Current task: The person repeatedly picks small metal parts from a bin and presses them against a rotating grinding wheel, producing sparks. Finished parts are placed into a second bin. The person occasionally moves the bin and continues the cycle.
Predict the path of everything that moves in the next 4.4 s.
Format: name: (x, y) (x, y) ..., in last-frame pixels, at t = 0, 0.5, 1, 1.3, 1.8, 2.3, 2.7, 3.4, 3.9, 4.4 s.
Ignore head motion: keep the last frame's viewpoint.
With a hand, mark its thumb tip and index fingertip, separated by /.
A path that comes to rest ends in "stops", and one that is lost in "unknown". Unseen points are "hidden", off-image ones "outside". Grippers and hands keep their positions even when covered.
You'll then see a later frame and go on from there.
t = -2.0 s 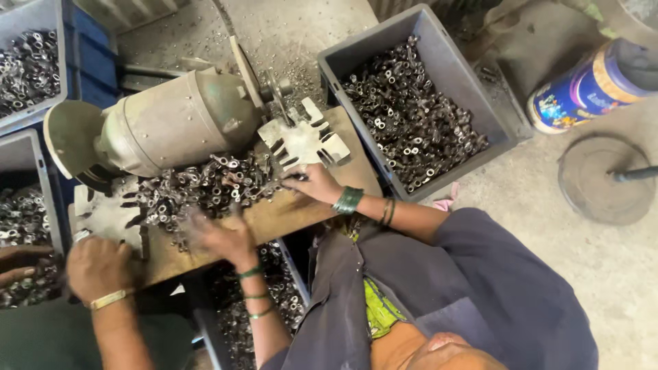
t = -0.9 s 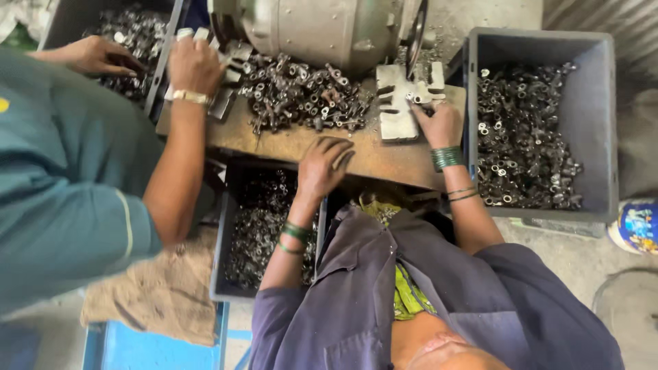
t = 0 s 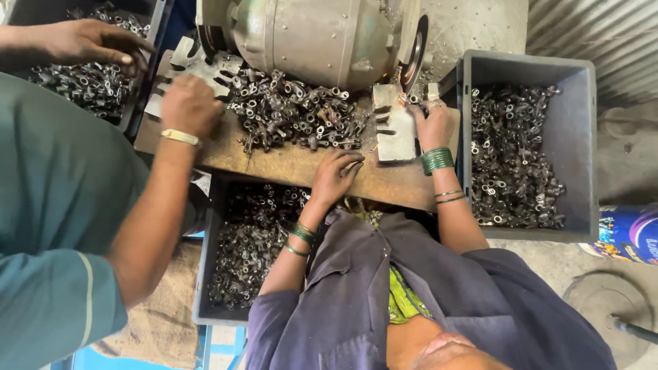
small metal rocker part: (410, 100) (410, 99) (320, 150) (320, 151) (351, 164) (358, 173) (359, 171) (346, 154) hidden hidden
small metal rocker part: hidden hidden hidden (326, 102) (366, 153) (413, 120) (411, 102) (412, 93) (329, 171) hidden
small metal rocker part: hidden hidden hidden hidden hidden hidden hidden hidden (337, 111) (409, 132)
left hand: (359, 165)/(361, 158) (359, 160)/(358, 151) (314, 152)/(320, 157) (316, 156)/(322, 161) (362, 161)/(361, 151) (371, 169)/(367, 163) (371, 170)/(367, 166) (363, 146)/(360, 147) (327, 152)/(328, 154) (341, 165)/(339, 164)
right hand: (410, 108)/(421, 106) (411, 106)/(420, 105) (338, 100)/(333, 89) (324, 110)/(318, 93) (368, 157)/(363, 149) (411, 125)/(419, 121) (410, 109)/(418, 109) (413, 100)/(424, 98) (330, 122)/(338, 102) (411, 131)/(416, 127)

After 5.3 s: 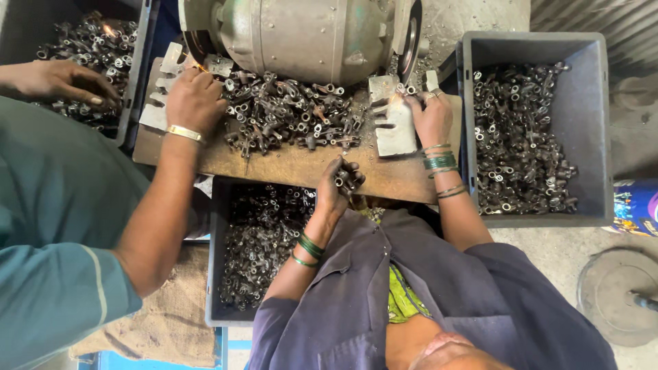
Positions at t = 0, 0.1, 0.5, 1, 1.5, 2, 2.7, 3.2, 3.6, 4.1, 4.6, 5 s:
handful of small metal parts: (347, 179) (344, 181) (352, 177) (335, 176) (337, 184) (344, 191) (340, 189) (343, 186) (345, 193) (351, 192) (350, 190) (347, 182)
small metal rocker part: (409, 90) (409, 89) (410, 87) (333, 166) hidden hidden hidden hidden hidden hidden hidden hidden
small metal rocker part: hidden hidden hidden hidden (389, 105) (412, 98) (411, 91) hidden hidden hidden hidden hidden
small metal rocker part: hidden hidden hidden hidden hidden hidden hidden (380, 129) (416, 114) (409, 94) (410, 91) (348, 171)
left hand: (338, 158)/(343, 165) (335, 159)/(342, 165) (346, 157)/(353, 152) (324, 155)/(327, 157) (327, 163)/(328, 163) (336, 170)/(337, 169) (331, 169)/(333, 167) (333, 167)/(335, 166) (337, 175)/(338, 173) (341, 176)/(344, 176) (342, 173)/(343, 169) (332, 167)/(337, 160)
right hand: (409, 100)/(419, 98) (409, 97)/(420, 95) (411, 97)/(422, 91) (323, 94)/(319, 81) (395, 101)/(400, 94) (407, 108)/(418, 107) (411, 97)/(422, 96) (367, 132)/(382, 121) (409, 117)/(420, 113) (407, 102)/(419, 99) (411, 99)/(422, 96) (372, 148)/(363, 134)

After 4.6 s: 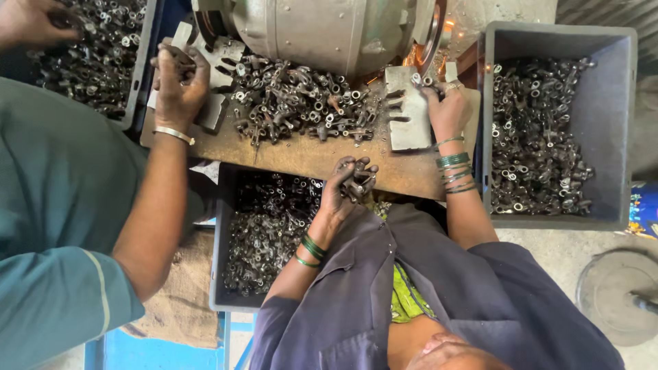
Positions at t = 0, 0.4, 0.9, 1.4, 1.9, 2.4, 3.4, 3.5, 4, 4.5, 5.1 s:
small metal rocker part: (425, 81) (357, 162) hidden hidden hidden hidden hidden hidden hidden hidden hidden
small metal rocker part: hidden hidden (412, 105) (427, 94) (424, 83) hidden hidden hidden hidden hidden hidden
small metal rocker part: hidden hidden hidden hidden (346, 131) (307, 138) (423, 82) (423, 82) hidden hidden hidden
small metal rocker part: hidden hidden hidden hidden hidden hidden (353, 150) (351, 155) (323, 150) (422, 105) (424, 87)
left hand: (350, 164)/(352, 160) (341, 157)/(346, 150) (274, 236)/(249, 212) (356, 145)/(361, 127) (350, 142)/(351, 120) (313, 151)/(301, 132) (364, 154)/(359, 143) (361, 164)/(355, 152) (336, 165)/(334, 140) (345, 135)/(348, 122) (319, 126)/(320, 109)
right hand: (425, 90)/(436, 87) (383, 140)/(374, 125) (403, 113)/(418, 101) (424, 101)/(431, 95) (422, 91)/(431, 90) (386, 123)/(387, 113) (422, 90)/(432, 89) (422, 90)/(432, 88) (380, 126)/(380, 114) (420, 112)/(431, 103) (423, 96)/(435, 94)

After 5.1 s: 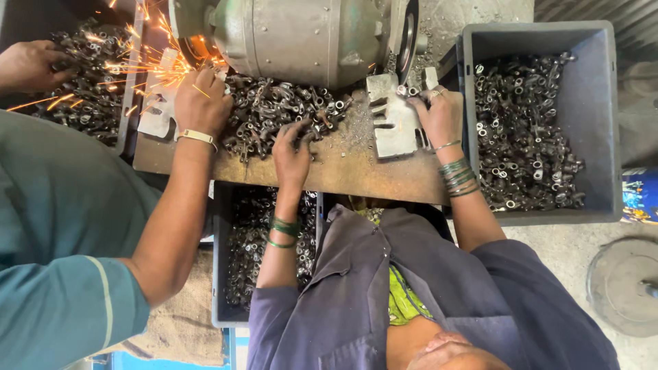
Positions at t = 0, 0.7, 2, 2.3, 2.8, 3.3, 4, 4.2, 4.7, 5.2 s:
small metal rocker part: (302, 132) (294, 146) (410, 87) (410, 84) hidden hidden hidden hidden hidden hidden
small metal rocker part: hidden hidden (322, 161) (300, 162) (330, 167) (417, 94) (411, 84) (390, 100) hidden hidden
small metal rocker part: hidden hidden hidden hidden hidden hidden (272, 144) (274, 150) (397, 113) (410, 87)
left hand: (309, 137)/(308, 121) (297, 143)/(294, 127) (321, 167)/(319, 145) (310, 164)/(304, 150) (336, 162)/(330, 158) (283, 141)/(263, 120) (277, 148)/(269, 136) (283, 152)/(271, 146) (247, 144)/(220, 140) (225, 143)/(218, 141)
right hand: (410, 100)/(422, 97) (410, 92)/(424, 89) (410, 96)/(419, 92) (411, 92)/(420, 88) (353, 177)/(357, 151) (416, 105)/(426, 101) (413, 93)/(424, 89) (396, 108)/(396, 97) (396, 120)/(398, 109) (410, 96)/(420, 91)

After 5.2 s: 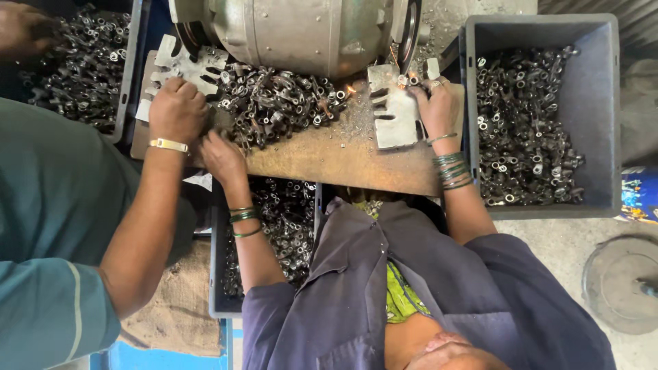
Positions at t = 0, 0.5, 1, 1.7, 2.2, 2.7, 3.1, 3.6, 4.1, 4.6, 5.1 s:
small metal rocker part: hidden (213, 143) (319, 162) (413, 82) (413, 78) (412, 73) hidden hidden hidden hidden hidden
small metal rocker part: hidden hidden hidden (235, 146) (223, 150) (229, 173) (311, 167) (417, 88) (411, 79) (410, 77) hidden
small metal rocker part: hidden hidden hidden hidden hidden hidden hidden hidden (248, 140) (277, 146) (382, 124)
left hand: (224, 134)/(217, 132) (206, 144)/(204, 141) (311, 158)/(314, 152) (236, 155)/(225, 143) (225, 156)/(213, 144) (225, 160)/(219, 176) (298, 156)/(297, 162) (268, 138)/(253, 129) (253, 143)/(244, 125) (276, 155)/(267, 138) (282, 141)/(262, 128)
right hand: (411, 89)/(421, 84) (411, 87)/(422, 83) (340, 172)/(338, 151) (413, 92)/(423, 87) (414, 87)/(425, 84) (415, 83)/(426, 79) (330, 182)/(331, 170) (416, 98)/(424, 94) (411, 88)/(423, 84) (412, 85)/(421, 77) (373, 133)/(375, 123)

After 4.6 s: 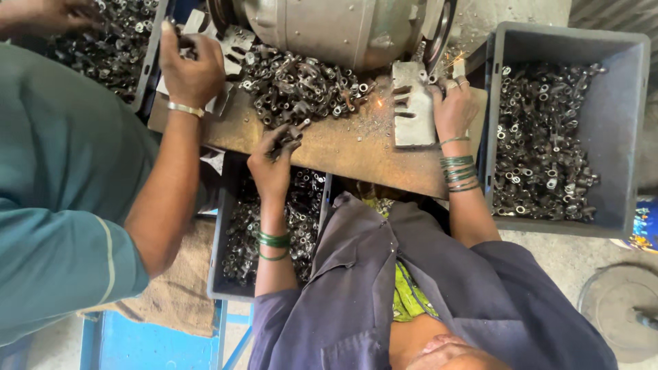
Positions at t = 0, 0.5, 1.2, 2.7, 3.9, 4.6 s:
small metal rocker part: (292, 134) (399, 123) (434, 80) hidden hidden hidden
small metal rocker part: hidden (312, 143) (312, 143) (310, 167) (437, 93) (435, 76)
small metal rocker part: hidden hidden hidden hidden (296, 188) (350, 157)
left hand: (290, 143)/(284, 125) (297, 130)/(278, 115) (252, 134)/(249, 125) (300, 177)/(293, 155) (313, 188)/(305, 181) (345, 164)/(348, 150)
right hand: (432, 88)/(442, 81) (388, 132)/(391, 121) (433, 90)/(445, 87) (318, 171)/(310, 148) (436, 98)/(447, 92) (434, 83)/(446, 81)

